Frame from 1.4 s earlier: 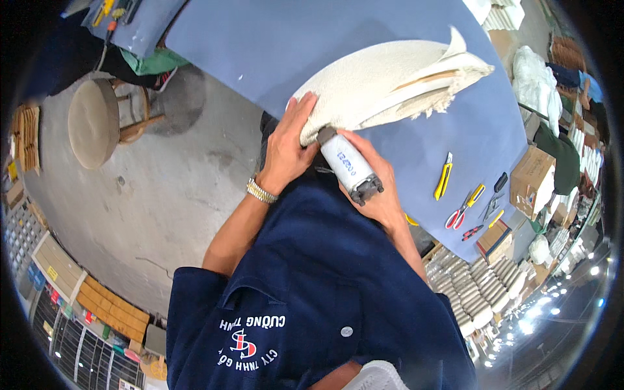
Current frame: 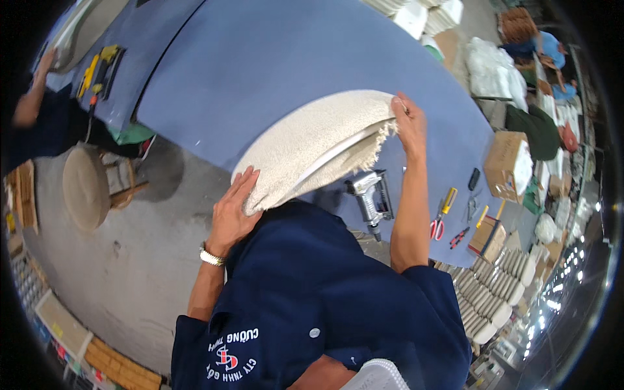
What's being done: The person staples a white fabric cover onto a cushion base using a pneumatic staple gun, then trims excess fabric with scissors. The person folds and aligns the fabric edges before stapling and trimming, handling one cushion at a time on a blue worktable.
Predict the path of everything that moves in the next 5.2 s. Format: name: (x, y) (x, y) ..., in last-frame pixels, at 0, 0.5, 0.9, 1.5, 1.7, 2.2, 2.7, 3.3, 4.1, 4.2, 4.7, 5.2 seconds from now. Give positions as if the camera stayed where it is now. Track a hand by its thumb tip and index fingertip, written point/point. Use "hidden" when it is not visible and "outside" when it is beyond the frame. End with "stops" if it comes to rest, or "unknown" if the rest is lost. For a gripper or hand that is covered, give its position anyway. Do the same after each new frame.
white fabric-covered cushion: (314, 146) (317, 141) (319, 137) (345, 122) (352, 119) (352, 123) (350, 125) (345, 128) (330, 138) (329, 138) (328, 145) (328, 144)
silver pneumatic staple gun: (371, 200) (371, 200) (371, 200) (371, 200) (371, 200) (371, 200) (371, 200) (371, 200) (371, 200) (371, 200) (369, 194) (406, 172)
left hand: (260, 214)/(256, 171) (281, 199)/(271, 147) (335, 147)/(350, 102) (339, 158)/(365, 119) (348, 155)/(363, 121) (332, 158)/(362, 120) (329, 155)/(366, 123) (329, 153)/(364, 135) (362, 131)/(366, 105) (363, 132)/(367, 105) (358, 135)/(369, 108) (359, 136)/(372, 110)
right hand: (394, 99)/(395, 96) (373, 95)/(372, 103) (371, 92)/(373, 104) (374, 127)/(380, 139) (370, 126)/(375, 139) (368, 125)/(370, 143) (375, 133)/(375, 146) (370, 136)/(369, 149) (367, 133)/(358, 136) (367, 135)/(358, 137) (350, 205)/(368, 189) (380, 178)/(400, 156)

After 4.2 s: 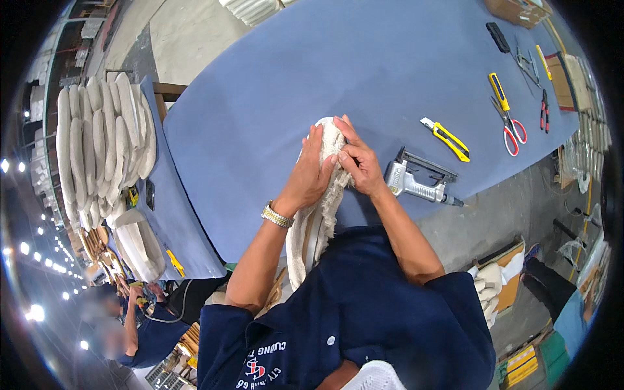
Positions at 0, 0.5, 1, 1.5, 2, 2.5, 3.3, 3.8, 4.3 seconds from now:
silver pneumatic staple gun: (418, 180) (411, 176) (389, 169) (373, 169) (372, 169) (369, 172) (361, 165) (366, 174) (365, 172)
left hand: (335, 157)/(319, 127) (339, 158)/(323, 127) (342, 157)/(326, 125) (339, 166)/(328, 127) (339, 167)/(324, 126) (338, 169)/(324, 130) (330, 164)/(316, 133) (330, 173)/(310, 139) (333, 174)/(313, 138)
right hand: (341, 155)/(340, 161) (410, 193)/(410, 168) (383, 183)/(380, 144) (371, 184)/(364, 145) (367, 184)/(362, 146) (367, 191)/(358, 151) (361, 178)/(350, 144) (366, 186)/(355, 150) (362, 186)/(354, 151)

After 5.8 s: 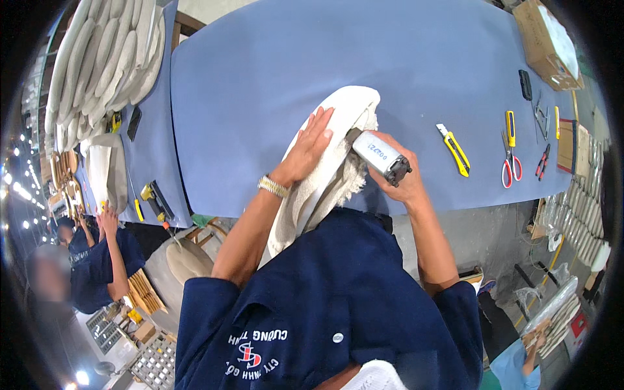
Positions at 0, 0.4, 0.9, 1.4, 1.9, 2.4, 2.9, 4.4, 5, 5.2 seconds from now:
white fabric-covered cushion: (324, 166) (325, 164) (326, 161) (326, 159) (330, 141) (314, 160) (329, 160) (327, 159) stops
silver pneumatic staple gun: (378, 156) (377, 161) (377, 164) (372, 168) (351, 176) (348, 157) (367, 161) (367, 186) stops
left hand: (333, 133)/(329, 108) (338, 156)/(321, 117) (336, 160)/(324, 117) (335, 159)/(325, 116) (336, 162)/(316, 120) (315, 146)/(309, 116) (333, 165)/(313, 128) (331, 174)/(312, 132) (328, 175)/(314, 132) (334, 172)/(317, 130)
right hand: (371, 167)/(370, 133) (369, 170)/(369, 139) (370, 173)/(367, 144) (364, 180)/(362, 144) (346, 195)/(348, 149) (344, 171)/(346, 137) (358, 178)/(359, 142) (359, 194)/(353, 161) stops

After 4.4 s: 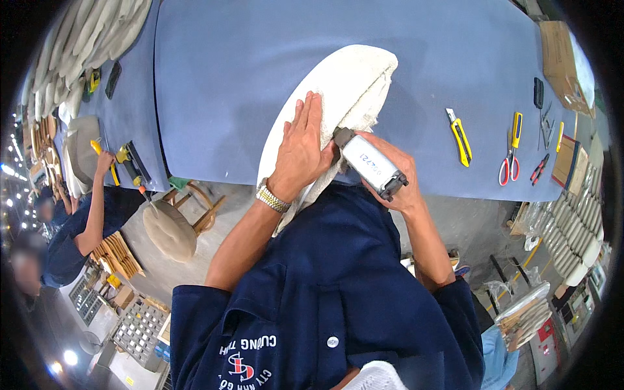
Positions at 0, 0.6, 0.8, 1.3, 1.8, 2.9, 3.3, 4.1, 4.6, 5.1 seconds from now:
white fabric-covered cushion: (327, 127) (326, 125) (322, 123) (314, 135) (326, 131) (317, 124) (312, 136) (318, 121) stops
silver pneumatic staple gun: (371, 164) (367, 165) (369, 163) (391, 157) (374, 142) (376, 157) (405, 156) (361, 166) (357, 168) (353, 174)
left hand: (328, 144)/(314, 95) (325, 145)/(315, 95) (332, 142)/(319, 94) (349, 141)/(349, 99) (330, 143)/(309, 102) (334, 152)/(309, 108) (340, 147)/(321, 110) (319, 151)/(296, 106) (319, 153)/(298, 107) (318, 155)/(301, 105)
right hand: (360, 170)/(359, 133) (356, 172)/(353, 138) (358, 169)/(354, 136) (372, 163)/(374, 135) (360, 156)/(358, 120) (365, 169)/(359, 134) (387, 167)/(386, 139) (349, 174)/(345, 141) (350, 177)/(341, 142) (346, 181)/(336, 146)

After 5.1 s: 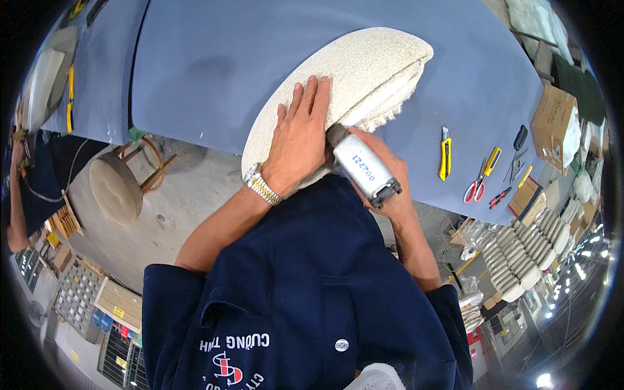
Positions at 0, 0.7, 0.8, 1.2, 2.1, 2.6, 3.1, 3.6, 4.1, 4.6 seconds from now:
silver pneumatic staple gun: (363, 165) (386, 133) (385, 137) (368, 155) (365, 170) (359, 173) (357, 163) (349, 164) (352, 174) (348, 178)
left hand: (321, 135)/(322, 79) (333, 119)/(319, 77) (343, 136)/(324, 85) (318, 140)/(300, 92) (319, 146)/(304, 95) (318, 146)/(304, 94) (297, 121)/(295, 83) (310, 151)/(286, 102) stops
right hand: (352, 170)/(352, 132) (364, 150)/(369, 127) (366, 152)/(370, 123) (358, 163)/(359, 127) (351, 175)/(351, 137) (349, 183)/(347, 143) (344, 175)/(342, 135) (340, 176)/(340, 135) (341, 180)/(337, 140) (336, 186)/(333, 144)

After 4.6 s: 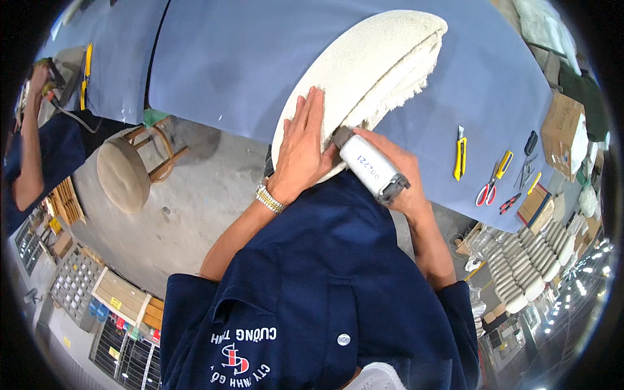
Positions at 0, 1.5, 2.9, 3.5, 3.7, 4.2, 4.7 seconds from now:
white fabric-covered cushion: (358, 88) (351, 93) (349, 92) (348, 86) (348, 88) (347, 88) (343, 91)
silver pneumatic staple gun: (371, 166) (365, 173) (367, 176) (352, 179) (351, 181) (350, 185) (343, 179)
left hand: (331, 143)/(317, 90) (322, 156)/(300, 106) (329, 160)/(310, 106) (315, 159)/(294, 104) (318, 161)/(296, 109) (314, 159)/(298, 107) (315, 166)/(292, 112)
right hand: (359, 173)/(359, 131) (356, 180)/(353, 142) (354, 185)/(349, 147) (344, 186)/(339, 148) (344, 188)/(338, 150) (341, 191)/(336, 156) (333, 185)/(327, 151)

